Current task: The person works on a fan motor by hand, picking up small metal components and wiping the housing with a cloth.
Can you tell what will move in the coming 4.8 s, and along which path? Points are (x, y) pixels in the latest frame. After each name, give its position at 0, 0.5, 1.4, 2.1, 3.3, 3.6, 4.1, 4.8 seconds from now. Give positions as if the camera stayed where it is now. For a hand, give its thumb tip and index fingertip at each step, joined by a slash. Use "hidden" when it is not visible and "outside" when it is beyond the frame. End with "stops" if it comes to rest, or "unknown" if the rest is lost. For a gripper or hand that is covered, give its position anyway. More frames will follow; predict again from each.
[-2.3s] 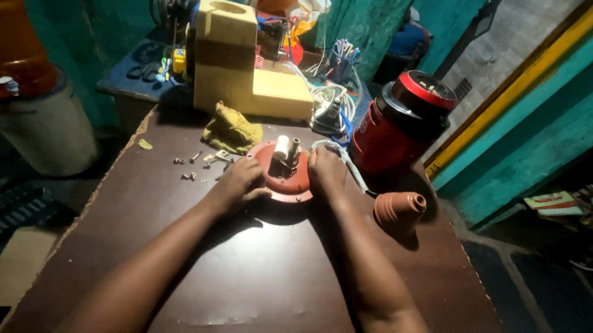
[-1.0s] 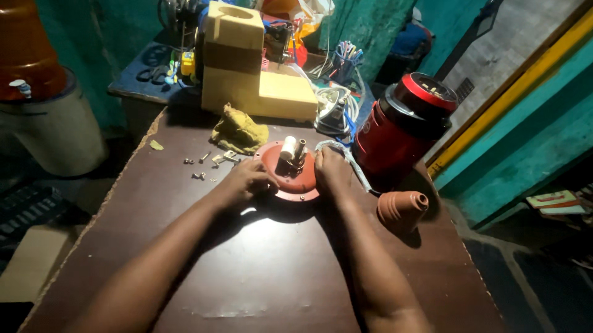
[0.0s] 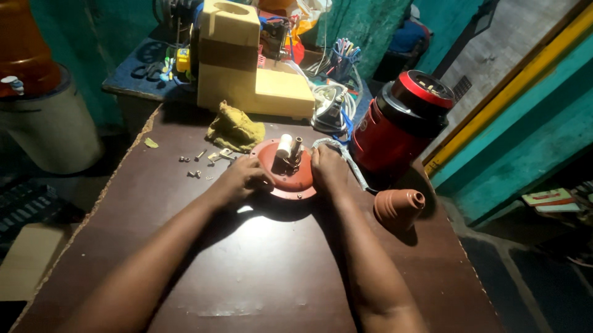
left hand: (267, 192)/(269, 184) (269, 192)/(268, 183) (268, 188)/(266, 181) (203, 167)/(203, 161) (269, 194)/(268, 196) (241, 169)/(239, 166) (222, 163)/(217, 162) (283, 200)/(286, 199)

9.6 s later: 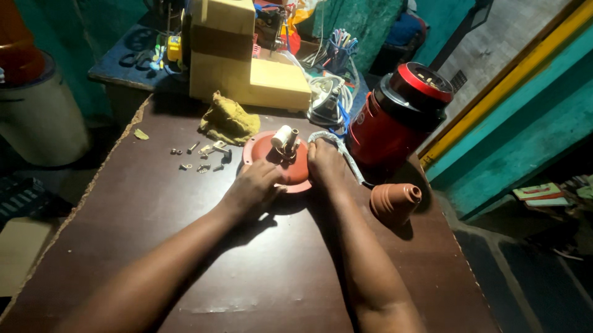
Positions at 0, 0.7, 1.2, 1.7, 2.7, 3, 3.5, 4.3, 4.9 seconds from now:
left hand: (282, 191)/(285, 181) (282, 192)/(285, 187) (287, 193)/(284, 186) (281, 184)/(279, 183) (283, 190)/(278, 182) (279, 191)/(281, 183) (278, 191)/(283, 189) (215, 151)/(212, 145) (239, 160)/(239, 152)
right hand: (312, 143)/(315, 148) (312, 142)/(314, 149) (312, 144)/(314, 149) (313, 144)/(315, 149) (312, 144)/(314, 149) (312, 143)/(315, 149) (313, 143)/(314, 150) (312, 143)/(314, 150) (312, 153)/(312, 165)

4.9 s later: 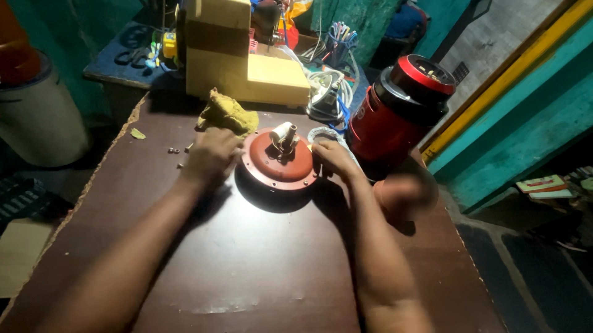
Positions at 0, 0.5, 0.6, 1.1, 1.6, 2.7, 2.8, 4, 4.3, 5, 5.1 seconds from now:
left hand: (240, 155)/(239, 147) (281, 200)/(290, 188) (280, 195)/(283, 190) (274, 187)/(274, 184) (271, 182)/(265, 178) (269, 176)/(260, 167) (267, 177)/(264, 169) (267, 181)/(260, 170) (265, 185)/(267, 174) (275, 184)/(264, 169) (270, 186)/(268, 174)
right hand: (314, 147)/(314, 160) (321, 140)/(318, 148) (326, 135)/(323, 141) (315, 139)/(311, 140) (321, 136)/(318, 136) (324, 135)/(320, 138) stops

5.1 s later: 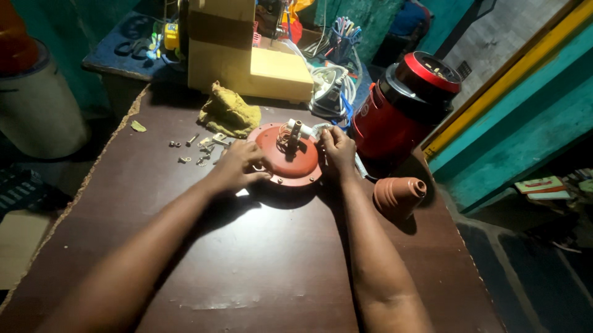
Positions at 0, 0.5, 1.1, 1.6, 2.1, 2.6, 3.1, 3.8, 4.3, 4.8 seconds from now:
left hand: (270, 181)/(268, 169) (265, 180)/(269, 168) (266, 179)/(269, 169) (266, 177)/(270, 168) (262, 173)/(264, 167) (263, 176)/(263, 177) (199, 143)/(197, 135) (246, 159)/(242, 154) (259, 170)/(263, 168) (268, 172)/(260, 162)
right hand: (325, 130)/(322, 135) (325, 129)/(322, 133) (324, 129)/(320, 132) (325, 129)/(321, 133) (325, 130)/(322, 133) (324, 130)/(323, 132) (322, 131)/(321, 133) (315, 135)/(317, 140) stops

